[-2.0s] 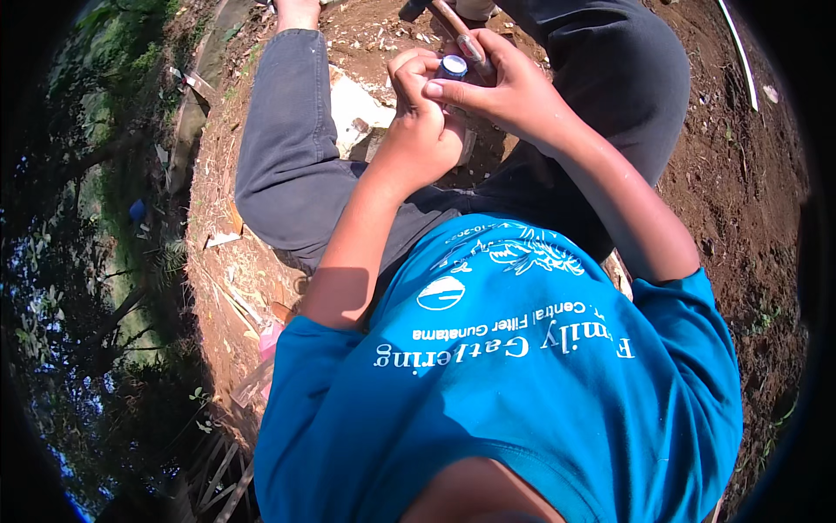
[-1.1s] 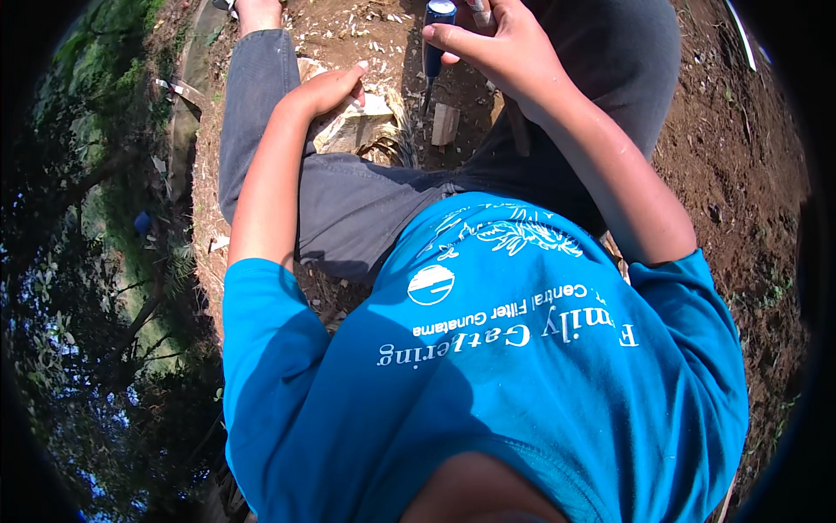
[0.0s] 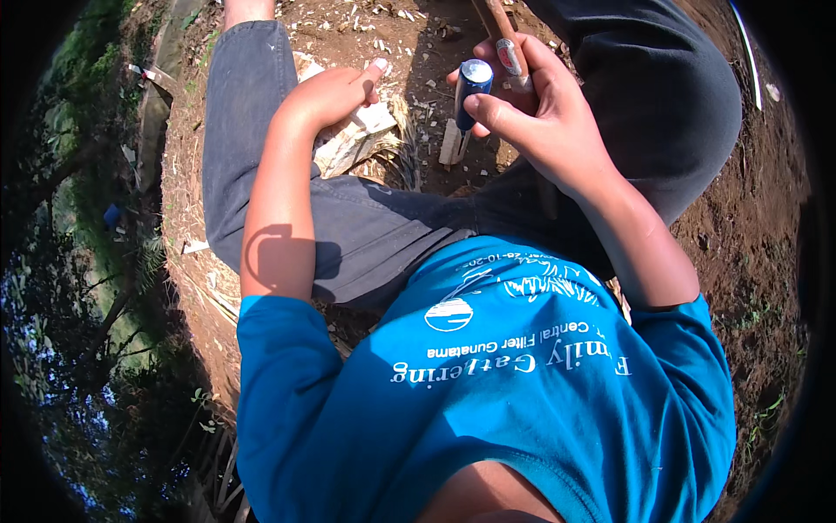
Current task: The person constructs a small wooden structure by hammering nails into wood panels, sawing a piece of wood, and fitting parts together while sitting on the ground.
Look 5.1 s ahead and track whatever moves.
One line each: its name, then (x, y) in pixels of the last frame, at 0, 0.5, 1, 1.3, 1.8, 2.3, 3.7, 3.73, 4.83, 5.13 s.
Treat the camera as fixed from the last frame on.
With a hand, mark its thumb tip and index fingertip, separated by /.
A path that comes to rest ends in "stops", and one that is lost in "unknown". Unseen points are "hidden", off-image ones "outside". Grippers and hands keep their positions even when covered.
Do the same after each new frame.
hammer with wooden handle: (515, 72) (505, 81) (505, 62) (509, 45) (518, 42) (604, 81) (502, 118) (493, 124) (492, 276) (453, 221)
chisel with blue handle: (466, 112) (459, 111) (457, 92) (466, 74) (477, 82) (497, 123) (437, 159) (433, 164) (424, 276) (397, 246)
small wooden stool-like structure: (350, 128) (350, 128) (350, 128) (333, 121) (304, 131) (286, 108) (338, 96) (341, 94) (370, 37) (361, 60)
left hand: (381, 64)/(367, 101) (359, 36)/(375, 73) (379, 128)/(348, 111) (369, 141)/(346, 114) (335, 138)/(330, 121) (255, 145)/(245, 141) (295, 97)/(288, 82) (297, 94)/(289, 79) (334, 39)/(331, 41) (313, 74)/(305, 70)
right hand: (469, 104)/(473, 56) (467, 109)/(463, 60) (445, 82)/(461, 29) (462, 59)/(464, 15) (474, 56)/(472, 17) (559, 65)/(553, 10) (455, 120)/(456, 70) (448, 128)/(449, 76) (449, 288)/(442, 226) (403, 241)/(394, 193)

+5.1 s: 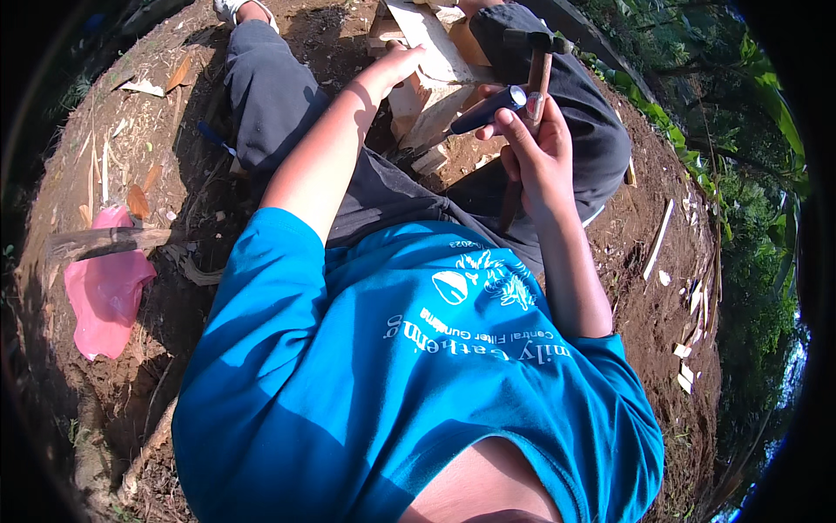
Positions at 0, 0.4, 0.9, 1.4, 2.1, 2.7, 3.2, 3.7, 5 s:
hammer with wooden handle: (530, 120) (473, 75) (530, 104) (517, 108) (504, 109) (523, 93) (492, 96) (555, 84) (547, 97)
chisel with blue handle: (470, 120) (434, 74) (401, 73) (405, 73) (415, 74) (425, 74) (435, 81) (428, 76) (422, 68)
small wooden stool-like structure: (434, 72) (446, 93) stops
left hand: (425, 46)/(409, 42) (436, 99)/(439, 56) (409, 76)/(407, 62) (417, 76)/(420, 59) (423, 79)/(426, 39) (431, 80)/(429, 50) (435, 87)/(427, 56) (430, 83)/(425, 52) (429, 68)/(430, 43)
right hand: (501, 110)/(506, 95) (443, 70)/(448, 53) (522, 79)/(515, 72) (511, 91)/(503, 83) (495, 94)/(489, 90) (512, 84)/(503, 67) (497, 90)/(495, 66) (526, 70)/(520, 45) (539, 79)/(527, 63)

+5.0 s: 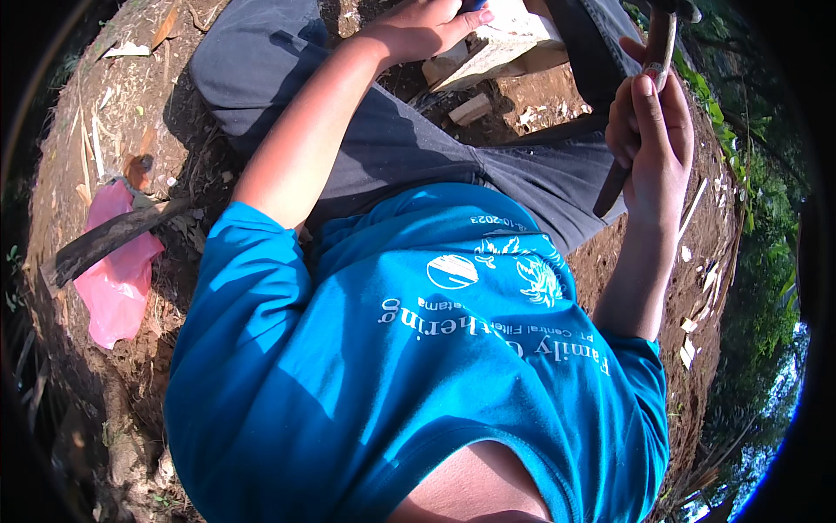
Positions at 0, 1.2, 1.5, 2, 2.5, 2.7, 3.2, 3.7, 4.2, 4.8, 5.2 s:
hammer with wooden handle: (647, 94) (595, 66) (586, 65) (632, 73) (624, 102) (623, 103) (627, 96) (595, 85) (623, 83) (616, 88) (619, 106)
chisel with blue handle: (469, 8) (488, 15) (491, 17) (466, 9) (466, 22) (470, 21) (477, 22) (483, 29) (481, 29) (446, 20) (449, 25)
left hand: (481, 10)/outside (485, 26)/outside (489, 29)/outside (479, 15)/outside (479, 32)/outside (476, 32)/outside (477, 31)/outside (486, 42)/outside (479, 47)/outside (458, 29)/outside (465, 30)/(453, 2)
right hand: (646, 74)/(624, 39) (605, 63)/(600, 28) (592, 62)/(591, 30) (619, 58)/(604, 23) (616, 89)/(601, 57) (614, 92)/(601, 59) (624, 87)/(609, 53) (588, 83)/(579, 44) (581, 79)/(575, 45) (609, 75)/(593, 45) (611, 91)/(598, 73)

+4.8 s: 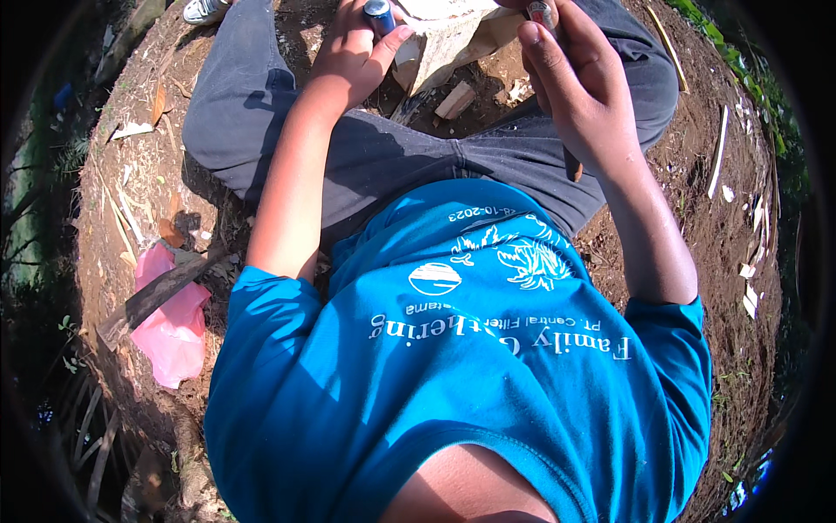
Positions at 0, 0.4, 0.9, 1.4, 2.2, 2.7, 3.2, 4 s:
hammer with wooden handle: (546, 29) (564, 48) (581, 25) (560, 17) (554, 18) (545, 19) (537, 17) (567, 40)
chisel with blue handle: (384, 26) (383, 31) (392, 26) (392, 25) (395, 23) (397, 22) (403, 23) (336, 25)
left hand: (397, 31)/(374, 5) (399, 31)/(378, 9) (404, 32)/(387, 4) (403, 30)/(389, 5) (408, 28)/(394, 4) (408, 27)/outside (410, 28)/outside (351, 11)/(341, 1)
right hand: (527, 19)/outside (546, 35)/(528, 21) outside outside outside (512, 3)/outside (501, 15)/outside (544, 38)/(531, 19)

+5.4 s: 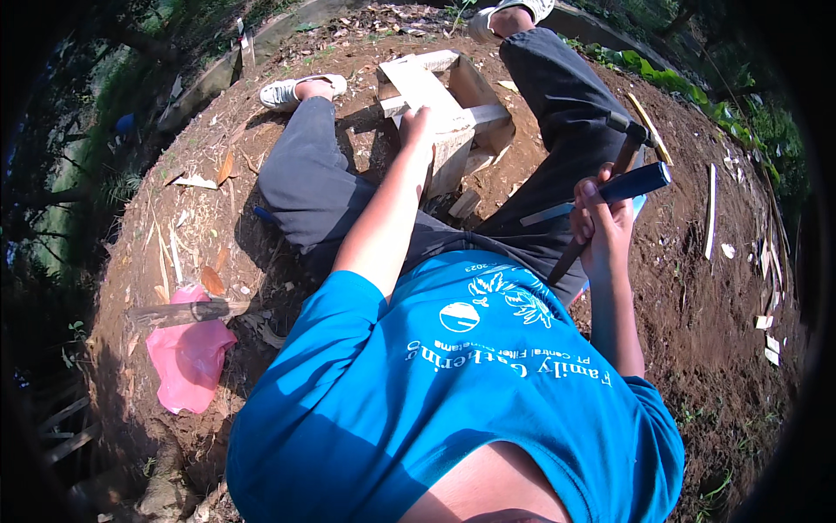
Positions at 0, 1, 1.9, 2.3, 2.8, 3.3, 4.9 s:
hammer with wooden handle: (601, 194) (570, 154) (545, 148) (542, 157) (537, 153) stops
chisel with blue handle: (604, 195) (569, 151) (544, 138) (539, 148) stops
small wooden stool-like structure: (444, 115) (433, 116) (403, 119) (399, 126) (402, 134) stops
left hand: (436, 105)/(437, 110) (377, 130)/(395, 136) (372, 83)/(344, 85) (382, 109)/(373, 108) (332, 94)/(327, 102) (400, 107)/(383, 79) (414, 58)/(390, 35)
right hand: (585, 187)/(599, 176) (547, 146)/(560, 137) (528, 133)/(536, 129) (532, 138)/(539, 136) (525, 138)/(532, 133) stops

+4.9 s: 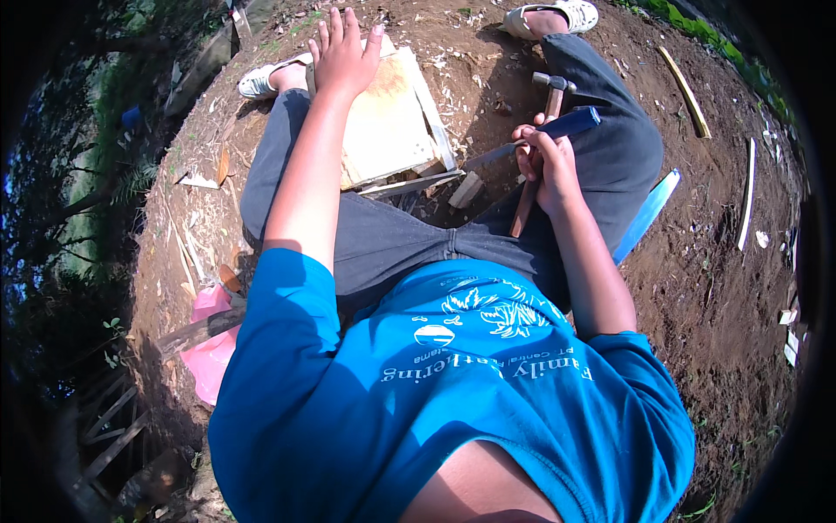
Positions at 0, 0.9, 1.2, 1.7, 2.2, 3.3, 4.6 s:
hammer with wooden handle: (541, 146) (540, 145) (538, 146) (536, 146) (536, 146) (542, 180) (559, 180)
chisel with blue handle: (538, 135) (534, 134) (534, 136) (531, 137) (531, 137) (537, 161) (553, 161)
small wooden stool-like structure: (381, 120) (381, 120) (381, 120) (381, 120) (381, 120) (390, 116) (387, 91)
left hand: (379, 32)/(346, 8) (402, 35)/(386, 18) (300, 2)/outside (387, 33)/(376, 35) (373, 25)/(363, 22) (339, 108)/(356, 104) (325, 46)/(334, 50)
right hand: (527, 129)/(536, 121) (525, 131)/(533, 120) (523, 130)/(531, 120) (523, 131)/(531, 121) (521, 128)/(529, 119) (545, 134)/(545, 145) (564, 138)/(556, 145)

